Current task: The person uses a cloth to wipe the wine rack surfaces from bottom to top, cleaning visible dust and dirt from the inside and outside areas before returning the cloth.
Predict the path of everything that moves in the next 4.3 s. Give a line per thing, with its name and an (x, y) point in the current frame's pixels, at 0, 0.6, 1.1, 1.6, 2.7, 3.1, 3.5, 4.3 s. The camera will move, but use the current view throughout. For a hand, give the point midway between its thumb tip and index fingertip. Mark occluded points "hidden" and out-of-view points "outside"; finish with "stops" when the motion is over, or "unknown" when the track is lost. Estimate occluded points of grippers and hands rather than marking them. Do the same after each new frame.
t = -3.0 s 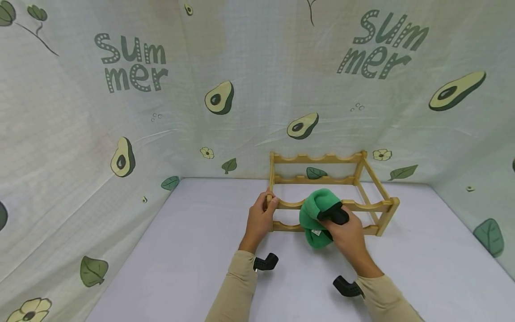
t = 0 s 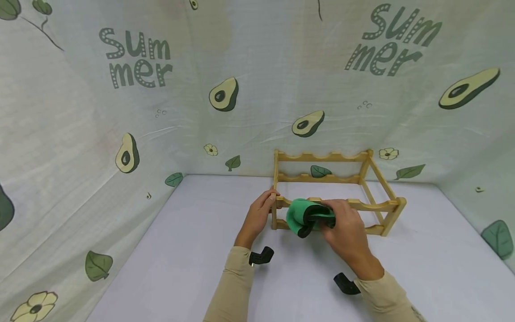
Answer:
green cloth with black trim: (308, 216) (330, 205) (334, 204) (341, 206) (364, 208) (383, 206) (385, 205) (393, 199)
right hand: (327, 213) (348, 206) (351, 205) (358, 207) (387, 211) (406, 208) (407, 207) (411, 194)

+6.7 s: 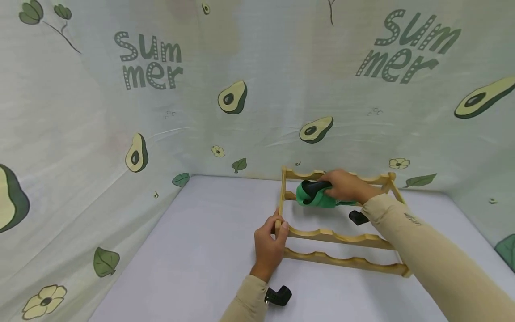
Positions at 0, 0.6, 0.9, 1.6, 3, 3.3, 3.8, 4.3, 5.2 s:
green cloth with black trim: (318, 194) (300, 196) (298, 198) (294, 202) (310, 199) (313, 200) (327, 201) (333, 201) (354, 203)
right hand: (324, 190) (309, 191) (303, 194) (298, 197) (319, 200) (327, 200) (342, 200) (348, 200) (372, 201)

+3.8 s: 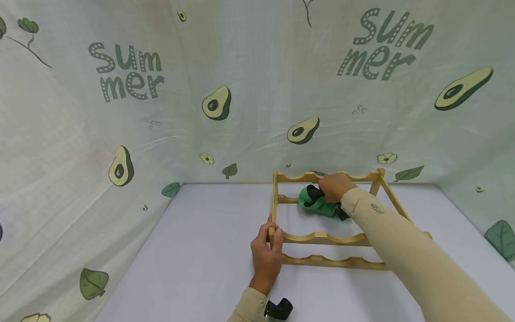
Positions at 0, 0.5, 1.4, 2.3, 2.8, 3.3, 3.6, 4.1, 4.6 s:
green cloth with black trim: (318, 200) (324, 200) (344, 201) (345, 201) (340, 201) (334, 202) (320, 201) (311, 200) (293, 206)
right hand: (332, 199) (338, 198) (361, 198) (361, 198) (356, 198) (348, 200) (333, 200) (324, 197) (302, 201)

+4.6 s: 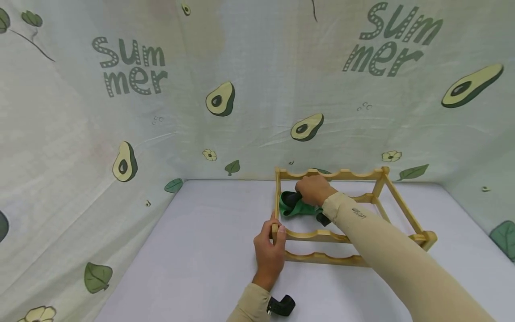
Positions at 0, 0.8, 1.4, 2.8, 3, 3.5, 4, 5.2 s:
green cloth with black trim: (296, 204) (291, 203) (300, 198) (293, 180) (295, 178) (295, 178) (300, 175) (312, 175)
right hand: (305, 198) (299, 196) (307, 196) (304, 180) (305, 179) (306, 180) (312, 177) (327, 176)

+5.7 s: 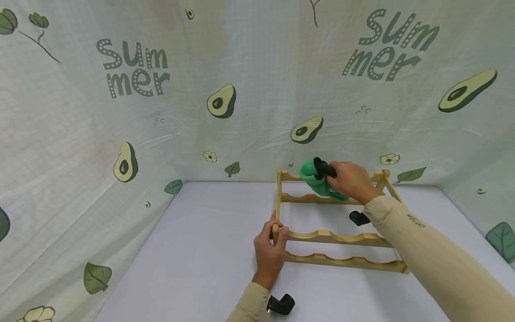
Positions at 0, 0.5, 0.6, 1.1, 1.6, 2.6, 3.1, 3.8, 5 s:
green cloth with black trim: (319, 177) (318, 176) (318, 176) (326, 177) (338, 178) (357, 177) (361, 178) (368, 176) (358, 178)
right hand: (334, 177) (333, 176) (333, 176) (342, 178) (354, 179) (377, 178) (383, 180) (390, 177) (368, 177)

